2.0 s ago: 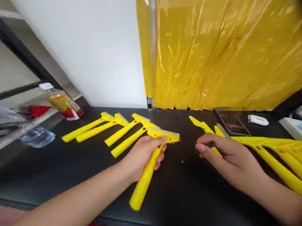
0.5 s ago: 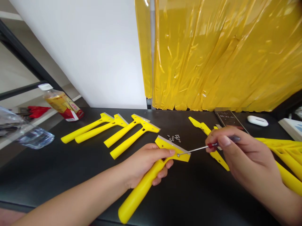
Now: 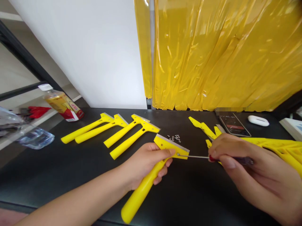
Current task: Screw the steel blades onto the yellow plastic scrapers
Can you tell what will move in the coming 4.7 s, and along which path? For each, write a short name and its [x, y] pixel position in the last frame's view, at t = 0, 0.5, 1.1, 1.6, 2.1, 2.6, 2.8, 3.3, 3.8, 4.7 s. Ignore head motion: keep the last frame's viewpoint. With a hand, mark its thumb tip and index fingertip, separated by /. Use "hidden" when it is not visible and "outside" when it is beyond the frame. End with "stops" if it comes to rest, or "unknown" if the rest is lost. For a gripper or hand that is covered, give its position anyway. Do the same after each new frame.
yellow scraper with fitted blade: [155, 171] [156, 170] [150, 143] [151, 142] [151, 142] [160, 150] [164, 153] [149, 151] [151, 153] [152, 149]
small red-handled screwdriver: [212, 159] [212, 167] [200, 151] [197, 150] [195, 148] [190, 152] [187, 150] [200, 145] [199, 149] [194, 147]
tiny metal screw: [178, 154] [179, 155] [167, 134] [166, 133] hidden hidden hidden [166, 132] [168, 136] hidden
left hand: [177, 150]/[168, 164] [179, 151]/[169, 166] [162, 138]/[153, 159] [161, 137]/[154, 153] [159, 137]/[154, 151] [155, 147]/[163, 130] [155, 150]/[163, 133] [163, 135]/[156, 154] [167, 137]/[157, 155] [167, 138]/[158, 153]
right hand: [217, 157]/[213, 162] [216, 175]/[211, 174] [199, 158]/[199, 157] [200, 156]/[197, 156] [198, 149]/[199, 165] [189, 155]/[188, 158] [186, 152]/[184, 153] [202, 154]/[201, 143] [202, 156]/[202, 151] [193, 150]/[193, 158]

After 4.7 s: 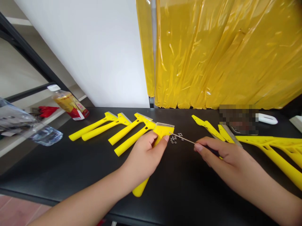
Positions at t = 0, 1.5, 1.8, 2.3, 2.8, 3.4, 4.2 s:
yellow scraper with fitted blade: [155, 146] [149, 145] [153, 149] [170, 168] [167, 166] [156, 148] [155, 146]
small red-handled screwdriver: [197, 145] [181, 145] [188, 135] [197, 133] [199, 134] [197, 121] [190, 133]
tiny metal screw: hidden [161, 119] [172, 126] [199, 163] [195, 159] [176, 131] [172, 127]
left hand: [169, 135]/[161, 150] [153, 121]/[157, 132] [159, 125]/[164, 132] [185, 151]/[188, 162] [183, 147]/[180, 147] [163, 126]/[161, 130] [160, 124]/[157, 130]
right hand: [195, 148]/[196, 155] [179, 145]/[176, 147] [181, 138]/[183, 141] [183, 141]/[181, 149] [185, 140]/[182, 147] [192, 125]/[190, 120] [187, 135]/[184, 137]

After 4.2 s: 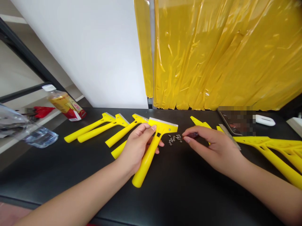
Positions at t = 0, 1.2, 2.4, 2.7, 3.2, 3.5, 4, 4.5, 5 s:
small red-handled screwdriver: [189, 136] [193, 136] [195, 138] [194, 136] [193, 136] [193, 136] [194, 135] [194, 135] [199, 137]
tiny metal screw: [170, 129] [170, 129] [170, 130] [170, 130] [170, 130] [170, 130] [170, 130] [170, 130] [173, 135]
right hand: [185, 138]/[183, 139] [193, 137]/[189, 139] [194, 136]/[192, 139] [194, 135]/[192, 137] [194, 136]/[192, 139] [193, 138]/[191, 141] [195, 135]/[193, 139] [194, 135]/[193, 139] [199, 133]/[197, 135]

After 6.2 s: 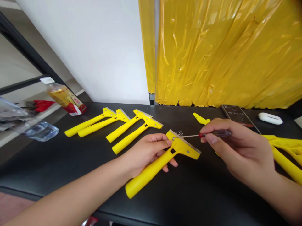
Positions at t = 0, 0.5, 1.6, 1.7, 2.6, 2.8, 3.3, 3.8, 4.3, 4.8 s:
yellow scraper with fitted blade: [161, 162] [161, 161] [155, 146] [155, 146] [155, 146] [155, 145] [157, 143] [158, 142] [159, 141] [163, 131]
small red-handled screwdriver: [202, 135] [201, 139] [191, 140] [192, 138] [189, 138] [189, 139] [191, 138] [191, 138] [188, 141] [186, 140]
tiny metal screw: [173, 139] [173, 140] [164, 127] [164, 126] [163, 125] [163, 125] [163, 126] [164, 127] hidden hidden
left hand: [173, 141]/[173, 145] [175, 141]/[173, 146] [166, 128]/[162, 131] [166, 128]/[161, 131] [165, 127]/[160, 130] [165, 127]/[160, 130] [166, 128]/[160, 131] [166, 129]/[162, 131] [166, 129]/[163, 132] [165, 130]/[165, 132]
right hand: [205, 137]/[202, 133] [205, 141]/[201, 137] [193, 144]/[195, 144] [194, 143]/[196, 136] [190, 144]/[193, 143] [188, 143]/[193, 147] [191, 140]/[194, 140] [189, 142]/[193, 140] [186, 145]/[189, 149] [185, 141]/[187, 151]

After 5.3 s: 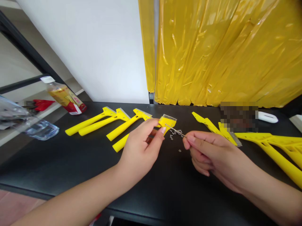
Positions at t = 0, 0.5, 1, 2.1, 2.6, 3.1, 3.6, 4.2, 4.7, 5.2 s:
yellow scraper with fitted blade: [163, 129] [149, 145] [147, 133] [148, 125] [156, 125] [129, 136] stops
small red-handled screwdriver: [186, 137] [199, 131] [221, 112] [231, 106] [240, 111] [253, 120] [223, 120] [216, 129] [224, 126] [226, 128]
bare yellow scraper handle: [275, 155] [275, 155] [275, 155] [275, 155] [262, 152] [250, 150] [160, 138] [152, 134] [154, 138] [156, 141]
steel blade: hidden hidden [238, 136] [238, 136] [238, 136] [238, 136] [238, 136] [238, 136] [238, 136] [231, 137]
yellow scraper with fitted blade: [121, 143] [121, 143] [120, 136] [117, 137] [127, 127] stops
left hand: [165, 131]/[165, 130] [161, 125]/[159, 129] [154, 127]/[148, 109] [150, 127]/[152, 119] [161, 129]/[160, 117] [185, 142]/[188, 130] [162, 112]/[165, 123] [157, 112]/[162, 119] [162, 116]/[166, 123] [166, 117]/[165, 132]
right hand: [186, 137]/[186, 152] [194, 133]/[193, 134] [216, 113]/[213, 117] [229, 112]/[221, 115] unknown

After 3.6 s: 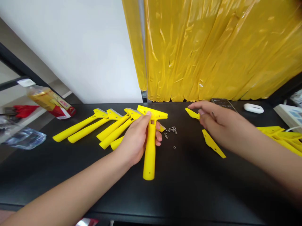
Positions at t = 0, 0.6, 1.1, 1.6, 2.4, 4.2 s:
small red-handled screwdriver: [213, 116] [208, 124] [216, 121] [217, 122] [211, 118] [210, 124]
bare yellow scraper handle: [151, 139] [144, 135] [146, 139] [148, 143] [155, 154] [148, 154]
steel blade: [227, 130] [227, 130] [227, 130] [221, 131] [195, 121] [167, 125]
left hand: [154, 111]/[158, 123] [150, 111]/[155, 118] [154, 115]/[160, 122] [159, 116]/[158, 131] [173, 134]/[170, 141] [167, 125]/[166, 137]
right hand: [199, 115]/[190, 110] [206, 122]/[198, 120] [214, 121]/[208, 122] [212, 125]/[218, 128] [194, 127]/[200, 132] [204, 128]/[215, 135]

